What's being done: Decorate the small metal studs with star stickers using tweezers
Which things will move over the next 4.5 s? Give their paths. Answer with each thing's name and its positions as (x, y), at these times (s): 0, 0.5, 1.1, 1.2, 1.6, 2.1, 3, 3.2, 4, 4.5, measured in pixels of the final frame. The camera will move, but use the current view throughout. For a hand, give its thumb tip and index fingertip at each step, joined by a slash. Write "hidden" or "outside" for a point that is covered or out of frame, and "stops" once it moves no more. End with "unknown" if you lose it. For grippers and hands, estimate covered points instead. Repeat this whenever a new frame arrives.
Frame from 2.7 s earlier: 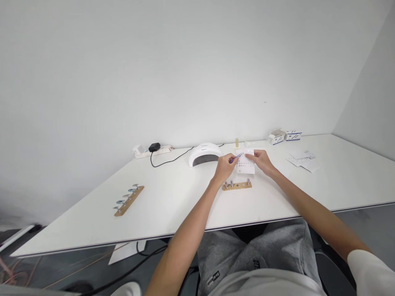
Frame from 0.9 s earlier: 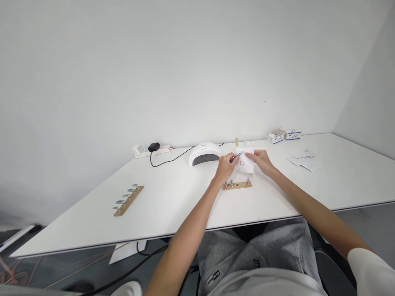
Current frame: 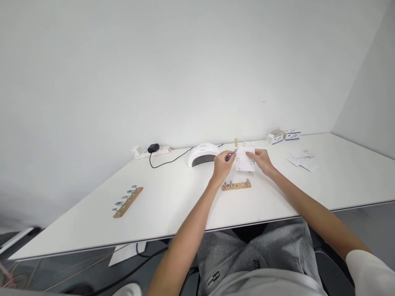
white star sticker sheet: (245, 160) (245, 159) (245, 159) (245, 159) (246, 159) (266, 154) (266, 154) (266, 154) hidden hidden
small metal stud with nail tip: hidden hidden hidden hidden hidden (250, 169) (250, 169) (249, 169) (248, 161) (246, 159)
right hand: (245, 152)/(246, 155) (245, 151)/(247, 154) (245, 151)/(246, 154) (245, 151)/(246, 154) (245, 151)/(246, 154) (266, 147)/(268, 145) (252, 173)/(250, 168) (250, 172)/(249, 170) (248, 163)/(247, 163) (246, 159)/(246, 160)

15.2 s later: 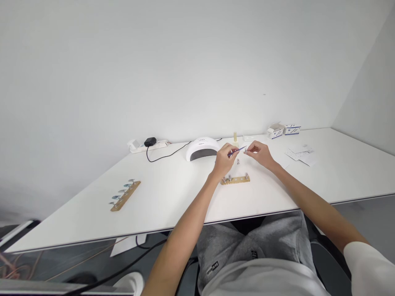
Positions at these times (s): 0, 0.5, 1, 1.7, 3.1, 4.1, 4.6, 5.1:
purple tweezers: (236, 150) (235, 151) (236, 152) (237, 152) (227, 141) (227, 144) (227, 143) (224, 142)
left hand: (239, 151)/(239, 152) (239, 151)/(240, 152) (239, 151)/(240, 153) (239, 151)/(240, 153) (230, 142)/(232, 141) (225, 138)/(224, 142) (228, 139)/(225, 141) (224, 138)/(222, 140)
right hand: (244, 152)/(250, 152) (245, 149)/(251, 150) (244, 151)/(251, 151) (245, 151)/(251, 151) (246, 149)/(249, 150) (242, 157)/(242, 159) stops

